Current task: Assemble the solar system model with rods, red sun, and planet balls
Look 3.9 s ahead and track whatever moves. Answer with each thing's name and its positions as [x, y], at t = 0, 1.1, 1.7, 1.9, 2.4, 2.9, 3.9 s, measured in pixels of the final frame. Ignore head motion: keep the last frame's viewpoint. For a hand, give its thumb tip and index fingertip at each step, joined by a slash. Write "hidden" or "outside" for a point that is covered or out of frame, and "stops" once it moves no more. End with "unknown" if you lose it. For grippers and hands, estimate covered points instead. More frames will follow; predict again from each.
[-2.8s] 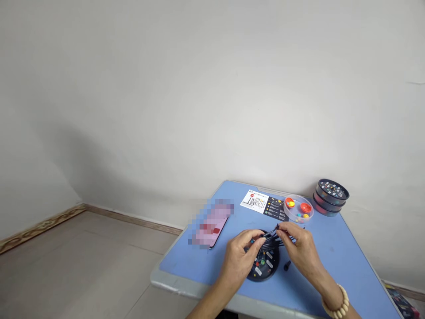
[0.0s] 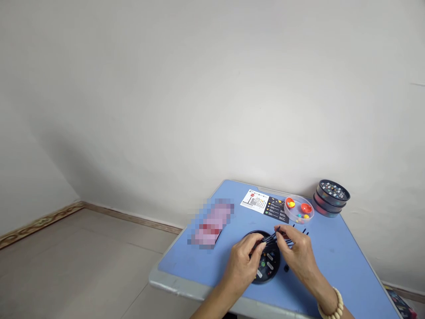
black curved rod with ring connector: [271, 237] [284, 250] [310, 278] [309, 278] [307, 284] stops
left hand: [262, 242]/[267, 243] [274, 260]/[278, 258] [262, 249]/[263, 237] [264, 244]/[268, 240] [264, 247]/[267, 240] [262, 248]/[266, 245] [263, 247]/[267, 244]
right hand: [279, 233]/[273, 231] [290, 246]/[285, 238] [307, 273]/[304, 266] [309, 270]/[305, 263] [295, 250]/[289, 241] [281, 234]/[273, 225] [287, 238]/[276, 236]

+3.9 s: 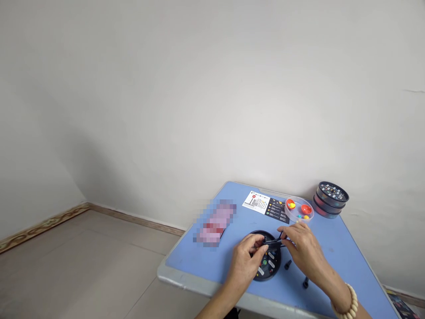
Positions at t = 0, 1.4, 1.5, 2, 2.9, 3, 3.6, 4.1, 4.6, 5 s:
left hand: [264, 245]/[268, 242] [263, 235]/[266, 235] [262, 235]/[265, 235] [259, 235]/[262, 234] [266, 236]/[270, 236] [266, 237]/[270, 237] [265, 240]/[270, 241] [263, 244]/[268, 245] [264, 240]/[269, 241] [264, 240]/[268, 240]
right hand: [287, 236]/[276, 235] [269, 238]/[265, 244] [269, 237]/[266, 246] [274, 232]/[268, 239] [303, 240]/[294, 240] [306, 239]/[296, 239] [280, 229]/[271, 234] [275, 230]/[271, 243] [291, 227]/[282, 223] [295, 237]/[287, 228]

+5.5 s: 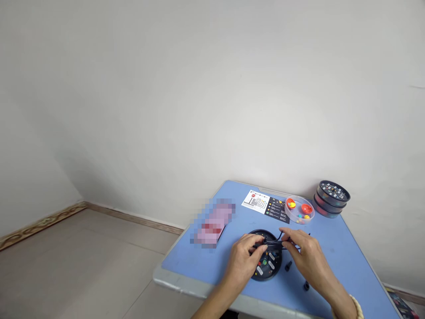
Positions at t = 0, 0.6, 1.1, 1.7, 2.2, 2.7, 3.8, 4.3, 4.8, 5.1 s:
long black curved rod with ring connector: hidden hidden hidden [277, 240] [278, 242] [284, 239] [307, 241] [290, 237] [286, 237] [285, 238]
left hand: [263, 246]/[268, 242] [264, 245]/[268, 242] [264, 244]/[268, 242] [266, 244]/[271, 242] [267, 243]/[272, 241] [272, 238]/[274, 237] [273, 238]/[273, 236] [270, 238]/[274, 237] [271, 241]/[276, 243] [272, 241]/[274, 241]
right hand: [287, 241]/[277, 233] [286, 241]/[280, 227] [291, 243]/[276, 227] [284, 243]/[278, 231] [279, 246]/[276, 235] [272, 244]/[271, 237] [299, 242]/[300, 238] [289, 236]/[285, 232] [287, 237]/[284, 234] [284, 237]/[280, 235]

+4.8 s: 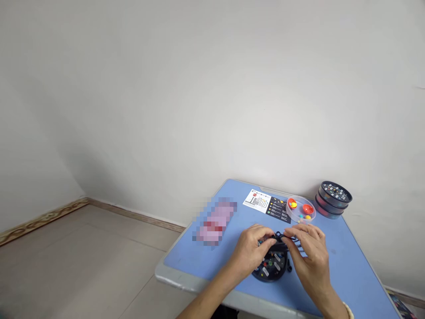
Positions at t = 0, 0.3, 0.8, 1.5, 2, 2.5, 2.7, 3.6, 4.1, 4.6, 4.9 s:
right hand: [289, 236]/[286, 234] [286, 237]/[283, 235] [283, 235]/[282, 240] [283, 237]/[285, 239] [279, 240]/[280, 242] [278, 239]/[279, 244] [279, 239]/[279, 242] [303, 253]/[299, 242] [288, 238]/[283, 234] [322, 265]/[319, 262] [321, 269]/[317, 259]

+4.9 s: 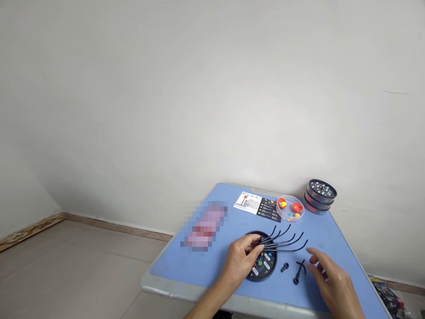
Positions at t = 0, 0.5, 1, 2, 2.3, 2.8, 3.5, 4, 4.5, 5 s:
black curved rod with ring connector: [299, 273] [293, 252] [268, 239] [269, 234] stops
left hand: [260, 246]/[265, 242] [256, 245]/[260, 238] [258, 239]/[263, 231] [260, 240]/[264, 238] [261, 240]/[263, 239] [261, 240]/[264, 240] [260, 243]/[263, 246] stops
right hand: [308, 264]/[305, 255] [302, 253]/[302, 257] [277, 236]/[277, 243] [276, 232]/[273, 233] [275, 234]/[273, 234] [275, 233]/[275, 236] [274, 234]/[274, 234] [287, 237]/[282, 233] [296, 251]/[291, 247] [303, 265]/[300, 261]

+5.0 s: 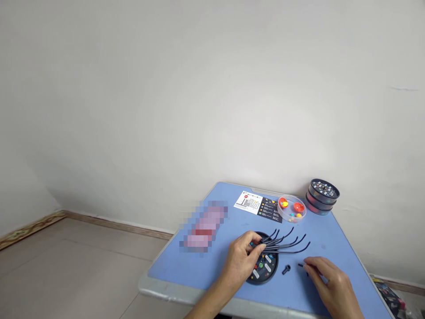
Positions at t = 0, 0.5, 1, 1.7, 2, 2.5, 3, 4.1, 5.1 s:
small black ring connector: [286, 269] [286, 269] [285, 269] [282, 270] [282, 270] [281, 270] [282, 270] [275, 257] hidden
short black curved rod: [303, 267] [303, 267] [300, 270] [302, 269] [303, 267] [305, 266] [305, 264] [282, 267] [293, 265]
left hand: [261, 245]/[263, 246] [259, 246]/[262, 240] [281, 269]/[284, 267] [280, 273]/[286, 273] [278, 275]/[285, 272] [278, 274]/[285, 273] [278, 275]/[284, 274] [279, 259]/[278, 255] [276, 254]/[279, 252]
right hand: [306, 267]/[302, 263] [301, 264]/[297, 268] [304, 267]/[301, 272] [312, 270]/[301, 269] [312, 266]/[303, 272] [313, 262]/[306, 264] [314, 274]/[310, 284] [286, 263]/[284, 270] [297, 262]/[290, 258]

